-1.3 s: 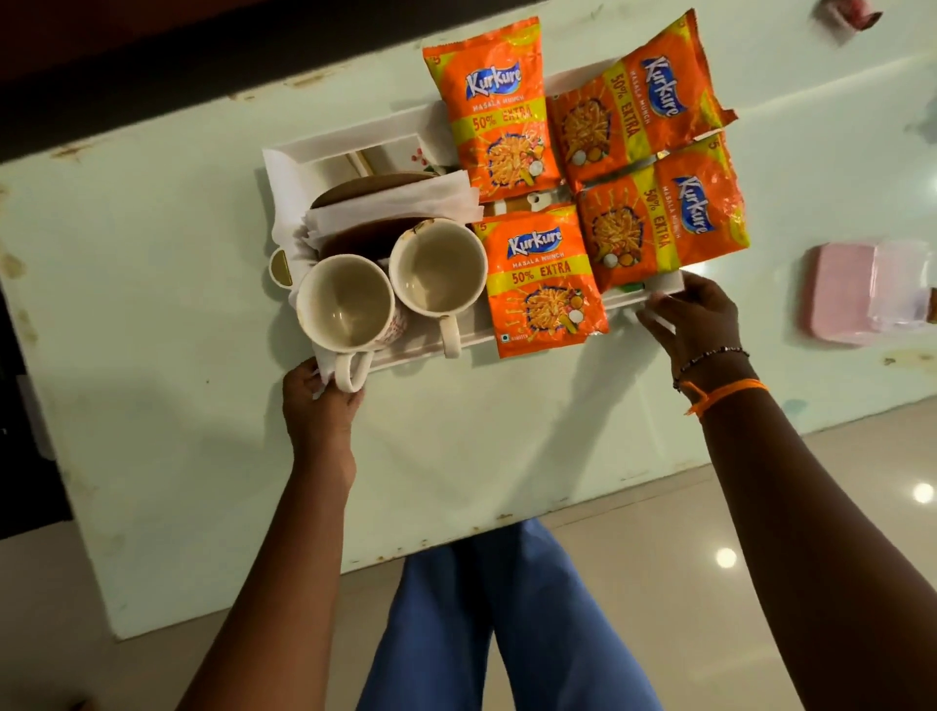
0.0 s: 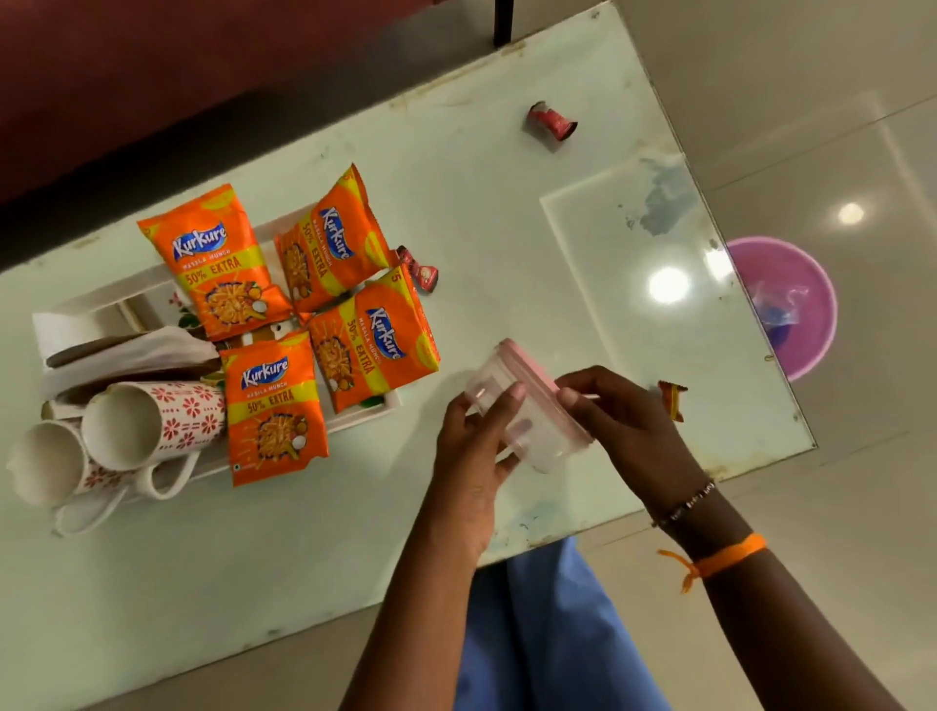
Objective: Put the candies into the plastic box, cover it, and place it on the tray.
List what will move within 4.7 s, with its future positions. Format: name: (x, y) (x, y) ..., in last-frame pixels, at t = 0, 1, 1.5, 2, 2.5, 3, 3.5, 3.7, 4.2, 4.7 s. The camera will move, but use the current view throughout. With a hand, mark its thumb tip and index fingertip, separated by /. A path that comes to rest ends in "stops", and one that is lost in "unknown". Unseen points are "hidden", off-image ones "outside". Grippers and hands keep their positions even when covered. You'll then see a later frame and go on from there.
clear plastic box: (521, 415) (359, 412) (461, 273) (502, 283) (525, 315) (496, 421) (402, 471) (375, 477) (315, 471) (252, 518)
pink plastic lid: (546, 391) (525, 385) (525, 385) (525, 385) (525, 385) (525, 385) (489, 369) (494, 383) (354, 454) (307, 475)
red wrapped candy: (417, 270) (398, 263) (431, 285) (506, 278) (539, 329) (490, 473) (370, 537) (334, 548) hidden hidden
red wrapped candy: (552, 122) (552, 122) (552, 122) (558, 172) (516, 306) (492, 410) (391, 451) (362, 458) hidden hidden
brown and gold wrapped candy: (672, 400) (672, 400) (672, 400) (672, 400) (672, 400) (599, 403) (409, 463) (376, 469) hidden hidden
left hand: (526, 394)/(504, 375) (330, 410)/(324, 367) (406, 263)/(433, 251) (447, 268)/(483, 258) (477, 289)/(519, 284) (457, 388)/(500, 377) (354, 439)/(404, 416) (328, 451)/(377, 418) (282, 452)/(332, 420) (233, 497)/(265, 449)
right hand: (555, 392)/(547, 400) (447, 297)/(423, 260) (479, 232)/(492, 212) (572, 181)/(549, 175) (660, 320)/(663, 287) (590, 403)/(600, 384) (473, 408)/(497, 334) (477, 420)/(493, 340) (317, 521)/(374, 500) (239, 564)/(307, 479)

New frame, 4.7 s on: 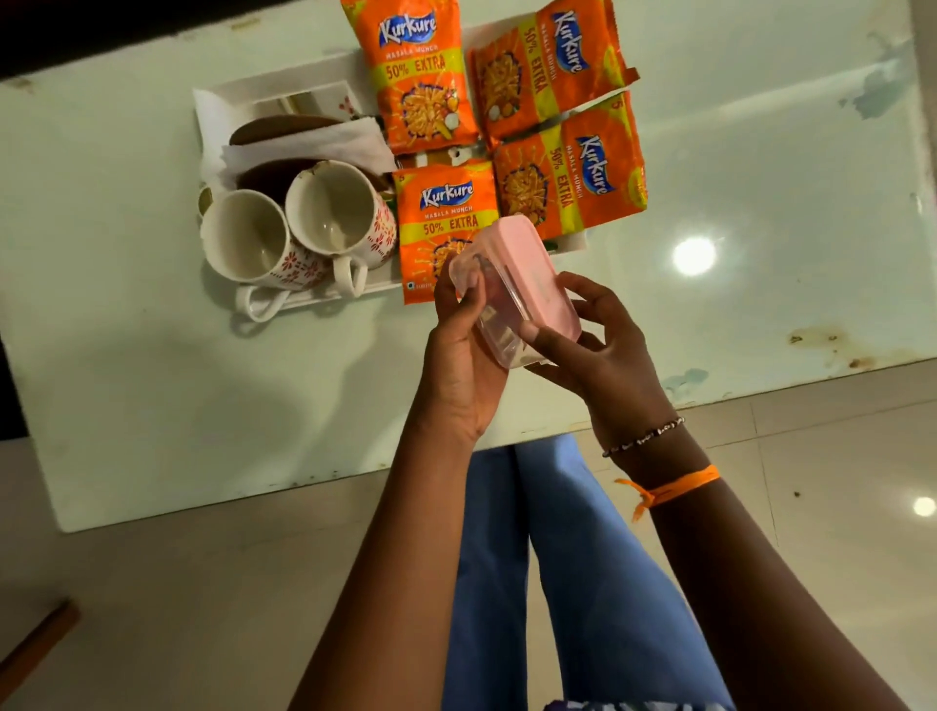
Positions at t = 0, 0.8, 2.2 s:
clear plastic box: (501, 301) (426, 278) (290, 99)
pink plastic lid: (536, 279) (438, 274) (294, 89)
left hand: (487, 275)/(481, 253) (376, 195)/(403, 220) (221, 103)/(232, 77)
right hand: (510, 331)/(551, 276) (417, 334)/(445, 203) (342, 75)/(336, 64)

